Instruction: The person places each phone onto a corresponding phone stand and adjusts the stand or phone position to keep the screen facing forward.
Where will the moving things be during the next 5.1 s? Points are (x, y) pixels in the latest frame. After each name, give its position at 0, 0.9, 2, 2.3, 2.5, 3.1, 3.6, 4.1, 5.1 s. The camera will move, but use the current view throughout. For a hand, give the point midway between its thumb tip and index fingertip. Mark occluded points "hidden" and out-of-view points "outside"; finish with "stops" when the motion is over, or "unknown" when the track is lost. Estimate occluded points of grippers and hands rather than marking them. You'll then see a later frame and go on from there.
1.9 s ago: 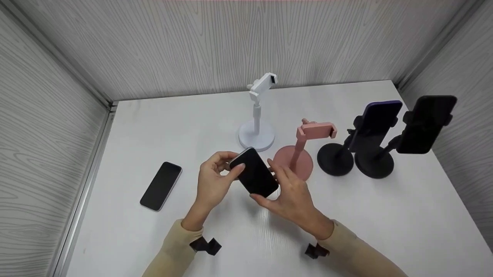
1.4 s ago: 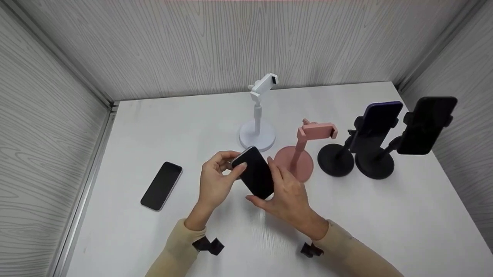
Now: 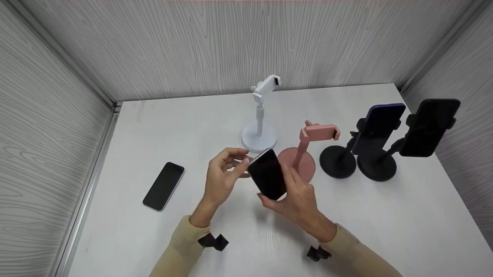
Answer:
black smartphone with silver edge: (267, 174) (307, 157) (321, 148) (321, 146) stops
left hand: (245, 153) (274, 140) (302, 133) stops
right hand: (266, 175) (299, 159) (311, 151) (312, 150) (313, 149) (312, 147) (313, 146) (315, 145) (317, 144)

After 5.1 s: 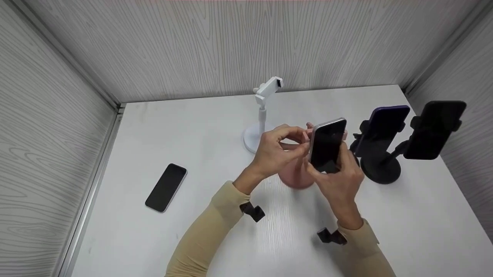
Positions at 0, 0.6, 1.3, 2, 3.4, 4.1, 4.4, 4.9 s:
left hand: (304, 136) (305, 137) (304, 133) (308, 131) (252, 137) (204, 156) (186, 162) (171, 176)
right hand: (320, 146) (319, 143) (317, 142) (321, 141) (324, 151) (265, 164) (257, 160) (255, 148)

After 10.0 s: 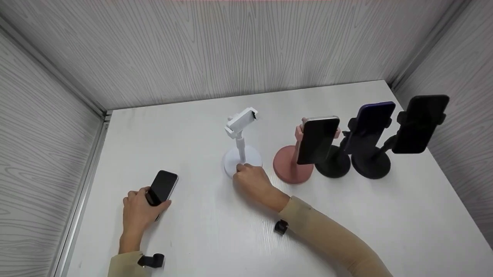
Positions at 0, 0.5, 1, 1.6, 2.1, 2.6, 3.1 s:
right hand: (237, 171) (234, 174) (232, 177) (232, 177) (228, 180) (241, 163) (236, 155)

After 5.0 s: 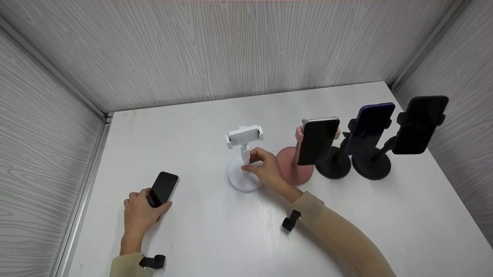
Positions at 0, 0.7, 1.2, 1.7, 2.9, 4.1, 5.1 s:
black smartphone with silver edge: (160, 195) (160, 195) (162, 195) (170, 191) (206, 180) (236, 184) (243, 188)
left hand: (157, 193) (156, 193) (158, 194) (167, 188) (204, 181) (233, 184) (230, 181)
right hand: (240, 159) (243, 157) (244, 157) (248, 157) (250, 163) (243, 165) (245, 166)

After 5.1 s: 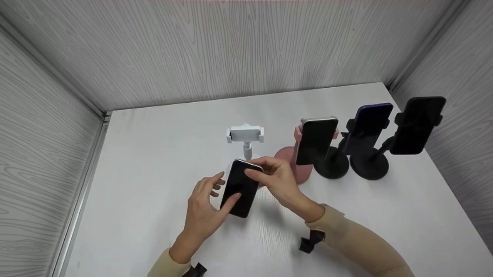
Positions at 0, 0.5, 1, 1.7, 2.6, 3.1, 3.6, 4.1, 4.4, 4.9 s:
black smartphone with silver edge: (241, 188) (244, 192) (244, 194) (239, 186) (238, 174) (238, 173) (240, 172) (247, 170) (248, 166) (249, 159)
left hand: (228, 180) (230, 180) (233, 181) (227, 175) (224, 168) (225, 168) (227, 169) (218, 160) (216, 148) (223, 134)
right hand: (243, 165) (242, 168) (241, 171) (245, 168) (239, 179) (238, 178) (237, 177) (242, 174) (244, 170) (244, 164)

